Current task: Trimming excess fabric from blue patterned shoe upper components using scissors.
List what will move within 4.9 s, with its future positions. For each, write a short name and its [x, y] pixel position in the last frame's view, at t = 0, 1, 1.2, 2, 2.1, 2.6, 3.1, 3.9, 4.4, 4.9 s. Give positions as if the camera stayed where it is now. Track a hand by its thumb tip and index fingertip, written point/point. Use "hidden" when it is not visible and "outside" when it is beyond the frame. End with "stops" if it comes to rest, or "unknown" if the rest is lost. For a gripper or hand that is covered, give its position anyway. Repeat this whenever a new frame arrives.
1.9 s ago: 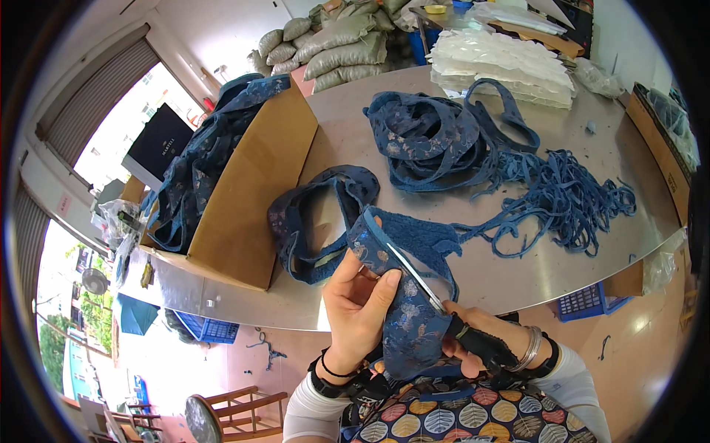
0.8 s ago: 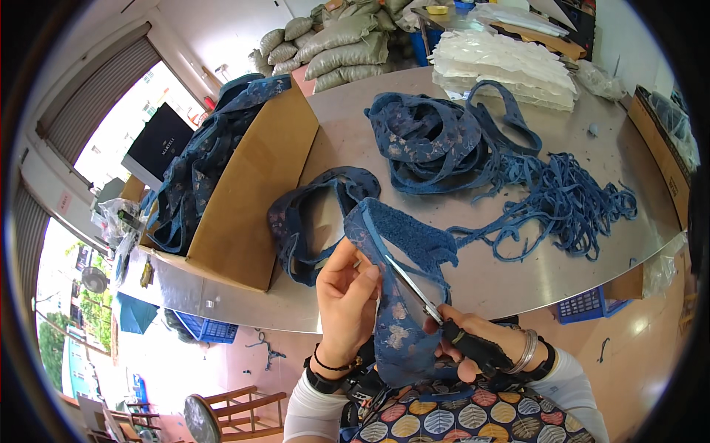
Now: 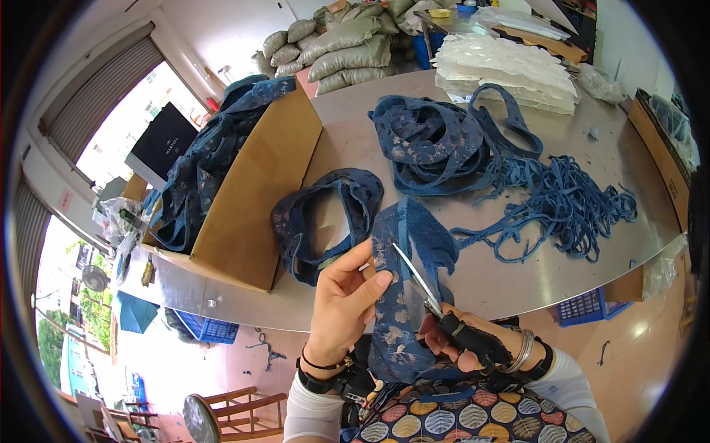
blue patterned shoe upper: [399, 282] [407, 288] [410, 290] [406, 292] [405, 292] [413, 299] [412, 300] [404, 294] stops
right hand: [472, 368]/[427, 333] [476, 366]/[441, 341] [473, 375]/[438, 326] [451, 373]/[439, 328] [452, 374]/[437, 325] [464, 376]/[434, 319] [454, 374]/[445, 327] [461, 368]/[433, 330] [461, 353]/[436, 336] [463, 372]/[439, 340]

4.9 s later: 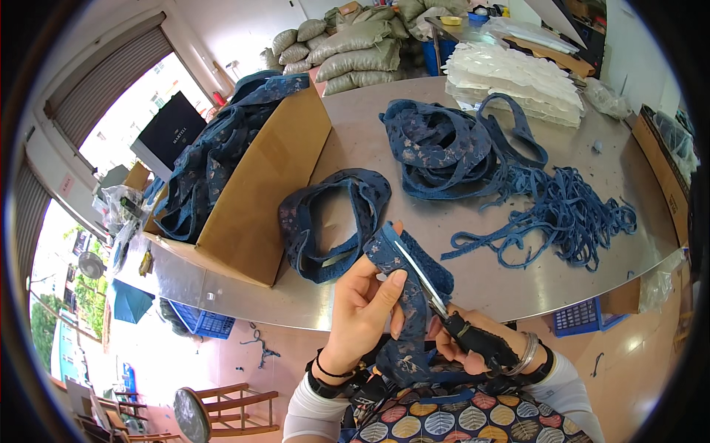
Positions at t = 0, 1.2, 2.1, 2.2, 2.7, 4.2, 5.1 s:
black-handled scissors: [442, 309] [442, 311] [441, 309] [441, 310] [443, 315] [446, 318] [466, 225]
blue patterned shoe upper: [412, 292] [408, 287] [409, 288] [406, 288] [405, 290] [415, 295] [418, 145]
left hand: [401, 273]/[402, 239] [398, 265]/[391, 230] [403, 269]/[385, 222] [397, 271]/[377, 221] [399, 274]/[374, 222] [380, 252]/[401, 227] [410, 144]/[398, 111]
right hand: [470, 370]/[443, 340] [457, 369]/[443, 335] [470, 348]/[431, 333] [474, 359]/[431, 334] [451, 334]/[438, 342] [452, 374]/[447, 342] [490, 270]/[435, 268]

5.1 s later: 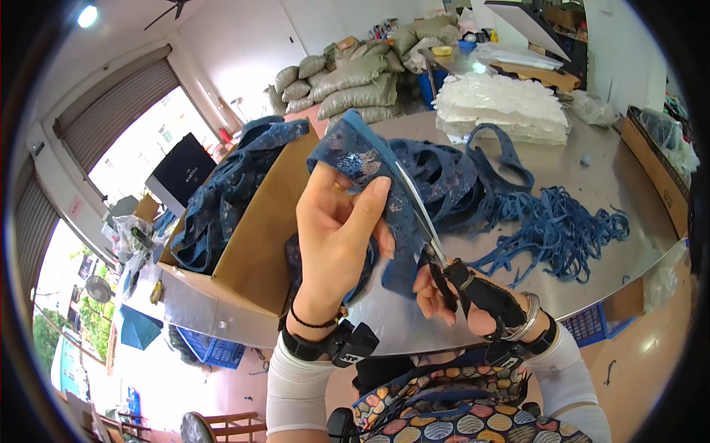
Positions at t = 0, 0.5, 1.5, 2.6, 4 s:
black-handled scissors: [439, 255] [441, 322] [444, 333] [445, 327] [449, 326]
blue patterned shoe upper: [388, 194] [400, 261] [400, 262] [402, 263] [411, 267]
left hand: [381, 194]/[372, 166] [412, 294]/[398, 257] [408, 295]/[393, 260] [410, 288]/[403, 260] [398, 267]/[426, 257]
right hand: [458, 291]/[418, 293] [466, 358]/[438, 351] [451, 376]/[435, 356] [457, 381]/[452, 351] [450, 375]/[448, 350]

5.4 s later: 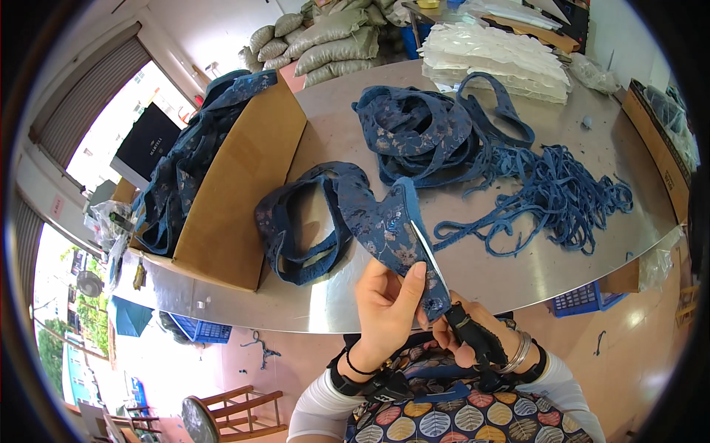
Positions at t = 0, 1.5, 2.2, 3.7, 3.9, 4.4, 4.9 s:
blue patterned shoe upper: [390, 235] [370, 245] [372, 248] [385, 261] [381, 256] [384, 267] [382, 264]
left hand: [417, 264]/[416, 249] [383, 243]/[386, 233] [386, 248]/[390, 243] [407, 262]/[413, 255] [395, 249]/[398, 243] [408, 260]/[409, 257] [409, 261]/[412, 254]
right hand: [459, 362]/[440, 320] [472, 351]/[434, 325] [462, 366]/[440, 333] [454, 367]/[450, 320] [456, 365]/[442, 316] [460, 365]/[443, 308] [463, 344]/[441, 309]

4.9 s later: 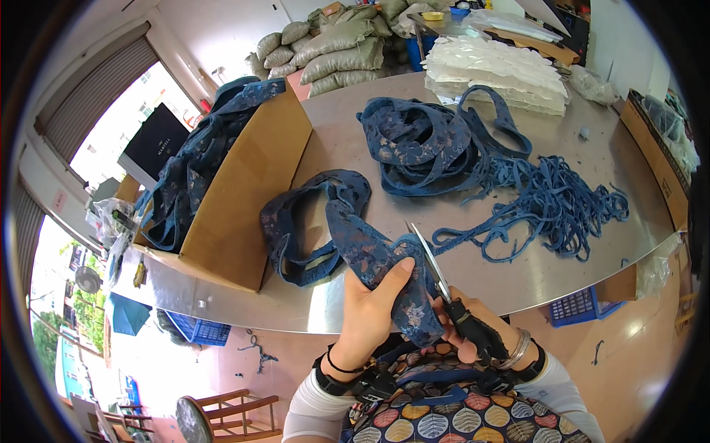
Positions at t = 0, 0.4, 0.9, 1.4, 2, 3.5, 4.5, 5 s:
black-handled scissors: [446, 293] [455, 295] [458, 297] [460, 303] [458, 312] [462, 315] [465, 313] [458, 319]
left hand: [408, 261]/[410, 255] [406, 260]/[403, 259] [404, 267]/[401, 261] [405, 264]/[409, 275] [401, 274]/[396, 276] [405, 286]/[397, 252] [394, 278]/[402, 249] [396, 289]/[408, 255]
right hand: [458, 341]/[437, 311] [472, 360]/[456, 316] [477, 363]/[470, 321] [464, 359]/[475, 327] [467, 337]/[465, 338] [475, 360]/[475, 338] [477, 357]/[478, 338] [480, 369]/[471, 343]

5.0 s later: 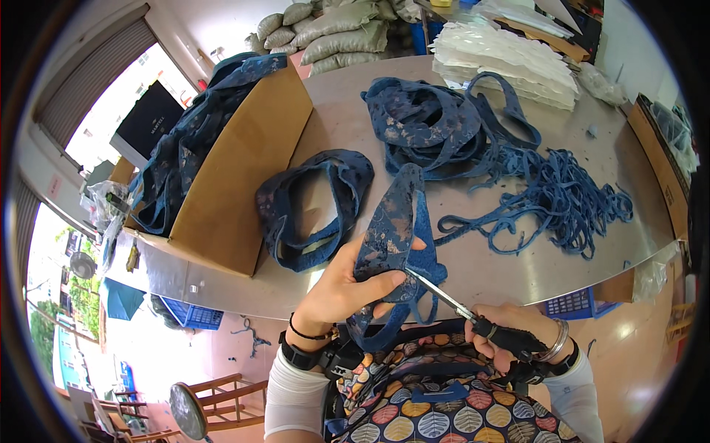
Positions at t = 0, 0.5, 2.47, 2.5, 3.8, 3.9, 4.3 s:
black-handled scissors: [465, 312] [462, 314] [446, 313] [444, 312] [447, 315] stops
blue patterned shoe upper: [390, 246] [394, 246] [395, 268] stops
left hand: [404, 280]/[418, 244] [405, 275]/[421, 241] [398, 263]/[398, 220] [392, 260]/[393, 219] [401, 275]/[391, 227] [400, 275]/[392, 229] [408, 276]/[395, 223]
right hand: [485, 366]/[476, 338] [470, 365]/[473, 337] [466, 374]/[454, 344] [465, 374]/[454, 344] [460, 374]/[449, 332] [457, 376]/[451, 333] [466, 352]/[443, 340]

